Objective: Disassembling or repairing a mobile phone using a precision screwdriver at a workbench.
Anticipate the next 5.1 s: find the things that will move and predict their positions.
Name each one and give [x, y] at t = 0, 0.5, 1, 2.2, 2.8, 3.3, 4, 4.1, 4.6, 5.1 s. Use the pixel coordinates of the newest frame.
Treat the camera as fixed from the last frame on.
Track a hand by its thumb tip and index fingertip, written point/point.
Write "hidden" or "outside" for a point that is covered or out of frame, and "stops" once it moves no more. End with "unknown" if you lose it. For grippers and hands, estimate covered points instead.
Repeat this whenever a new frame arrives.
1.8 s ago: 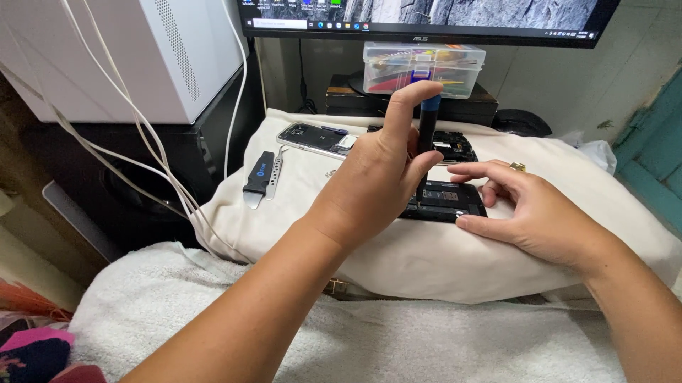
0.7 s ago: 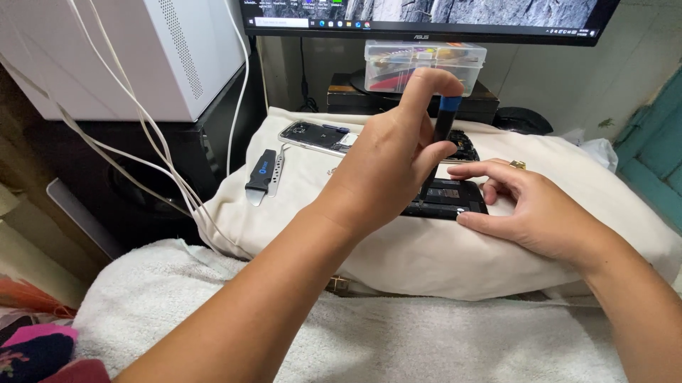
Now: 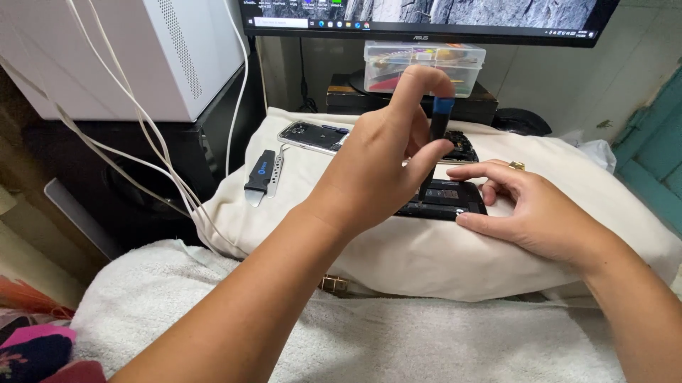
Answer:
black precision screwdriver with blue cap: [434, 145] [435, 142] [429, 143] [431, 143] [427, 142] [426, 140] [333, 109] [333, 110] [307, 107] [311, 105]
black phone with back cover removed: [438, 199] [438, 199] [438, 199] [438, 199] [438, 199] [438, 199] [438, 199] [438, 199] [428, 187] [459, 158]
left hand: [444, 146]/[446, 102] [432, 138]/[446, 99] [440, 140]/[438, 100] [435, 141]/[441, 96] [440, 150]/[434, 99] [430, 166]/[437, 90] [341, 107]/[330, 107] [341, 106]/[330, 106] [313, 104]/[305, 109] [316, 105]/[309, 108]
right hand: [461, 218]/[446, 176] [461, 217]/[446, 178] [460, 218]/[446, 179] [459, 217]/[445, 178] [460, 217]/[445, 179] [460, 216]/[444, 180] [458, 216]/[445, 179] [459, 217]/[446, 179] [459, 221]/[457, 147] [509, 154]/[513, 121]

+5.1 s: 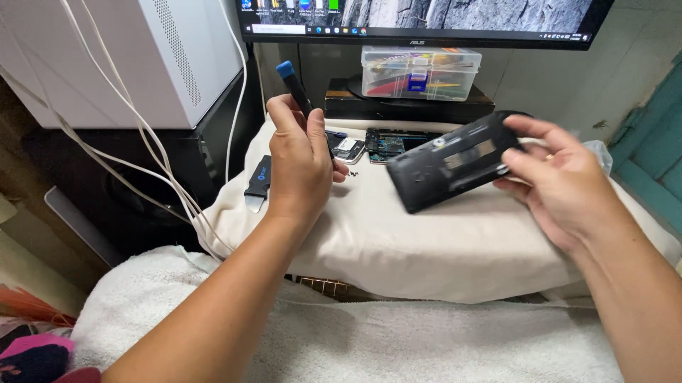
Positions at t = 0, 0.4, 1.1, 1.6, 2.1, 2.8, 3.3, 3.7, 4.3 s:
black precision screwdriver with blue cap: [309, 112] [309, 111] [347, 132] [356, 137] [368, 128] [391, 133] [406, 133] [410, 133] [415, 134]
black phone with back cover removed: [456, 163] [497, 152] [430, 210] stops
left hand: [314, 111]/[307, 115] [313, 112]/[307, 115] [361, 136]/[320, 79] [370, 145]/[342, 88] [381, 137]/[356, 78] [398, 143]/[388, 81] [415, 145]/[415, 85] [418, 132]/[419, 88] [417, 133]/[428, 87]
right hand: [505, 157]/[509, 124] [491, 98]/[490, 54] [403, 231]/[402, 191] [403, 229]/[402, 189] [401, 234]/[401, 190] stops

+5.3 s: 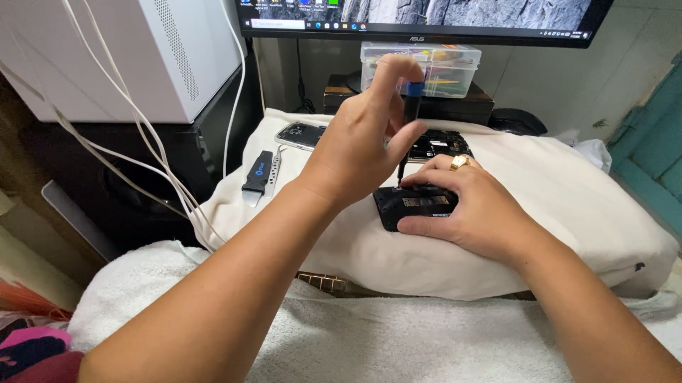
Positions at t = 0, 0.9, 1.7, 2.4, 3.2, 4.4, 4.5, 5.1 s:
black precision screwdriver with blue cap: [408, 130] [408, 129] [409, 129] [336, 110] [346, 132] [381, 130] stops
left hand: [418, 127]/[417, 85] [411, 124]/[416, 85] [416, 151]/[419, 79] [344, 113]/[331, 111] [360, 143]/[330, 94] [382, 146]/[392, 77] [383, 148]/[391, 81] [396, 139]/[393, 86]

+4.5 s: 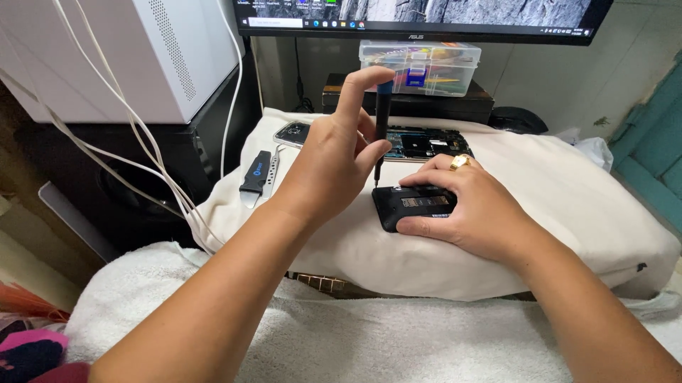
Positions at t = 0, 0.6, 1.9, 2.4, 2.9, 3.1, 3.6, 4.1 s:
black precision screwdriver with blue cap: [380, 130] [382, 131] [379, 130] [380, 131] [379, 128] [370, 120] [334, 113] [328, 106]
left hand: [382, 148]/[390, 80] [395, 138]/[392, 85] [386, 127]/[384, 85] [390, 130]/[384, 86] [381, 151]/[383, 79] [378, 141]/[360, 67] [345, 114]/[329, 111] [340, 103]/[327, 103]

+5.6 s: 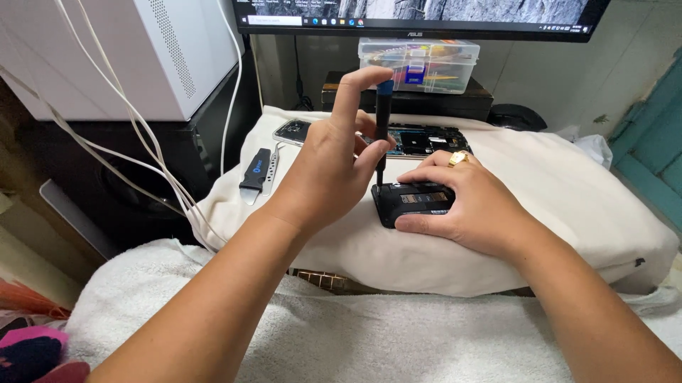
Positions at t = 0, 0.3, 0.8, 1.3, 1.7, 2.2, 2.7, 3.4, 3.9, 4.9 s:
black precision screwdriver with blue cap: [382, 132] [378, 132] [381, 133] [380, 132] [377, 135] [378, 132] [379, 131] [332, 108] [326, 106] [382, 141]
left hand: [384, 145]/[389, 81] [381, 133]/[384, 81] [388, 129]/[384, 87] [375, 120]/[383, 85] [389, 127]/[374, 88] [381, 130]/[375, 89] [381, 147]/[378, 84] [338, 104]/[330, 100] [335, 100]/[321, 98] [389, 151]/[385, 91]

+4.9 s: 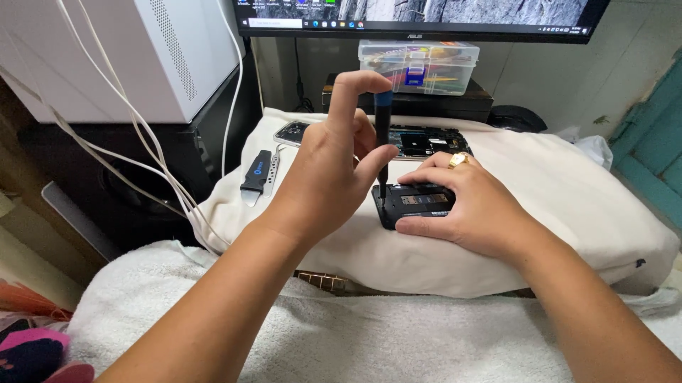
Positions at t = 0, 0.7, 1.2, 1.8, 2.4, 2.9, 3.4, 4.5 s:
black precision screwdriver with blue cap: [383, 143] [381, 142] [382, 143] [382, 140] [383, 139] [343, 96] [336, 105] [393, 152]
left hand: [390, 152]/[385, 93] [393, 141]/[381, 96] [390, 138]/[383, 94] [389, 141]/[383, 93] [383, 152]/[385, 91] [352, 105]/[344, 82] [343, 96]/[331, 99] [389, 162]/[399, 95]

